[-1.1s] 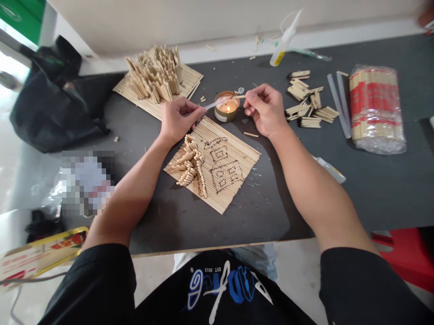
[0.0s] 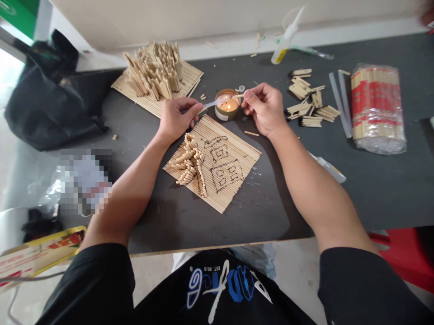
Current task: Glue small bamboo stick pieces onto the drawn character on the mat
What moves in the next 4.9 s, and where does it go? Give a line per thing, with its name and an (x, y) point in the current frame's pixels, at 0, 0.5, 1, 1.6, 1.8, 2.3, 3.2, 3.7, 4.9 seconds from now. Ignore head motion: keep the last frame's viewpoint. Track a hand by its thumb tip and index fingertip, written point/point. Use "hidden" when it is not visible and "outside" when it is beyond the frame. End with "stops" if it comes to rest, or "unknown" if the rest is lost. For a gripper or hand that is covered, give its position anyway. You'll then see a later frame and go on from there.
translucent hot glue stick: (209, 106) (209, 105) (208, 103) (207, 103) (208, 103) (207, 104) (208, 104) (204, 101) (201, 94)
short bamboo stick piece: (239, 96) (240, 97) (241, 95) (239, 98) (240, 97) (242, 95) (241, 94) (242, 94) (187, 160)
left hand: (205, 104)/(202, 111) (203, 104)/(201, 109) (203, 103)/(200, 108) (205, 104)/(199, 107) (204, 104)/(199, 108) (206, 106)/(198, 107) (206, 108)/(199, 106) (202, 105)/(195, 103) (194, 100)/(193, 102)
right hand: (248, 91)/(249, 98) (248, 93)/(247, 98) (250, 90)/(250, 98) (245, 94)/(248, 100) (249, 91)/(249, 99) (252, 86)/(253, 99) (249, 89)/(253, 97) (258, 86)/(251, 101) (196, 156)/(189, 158)

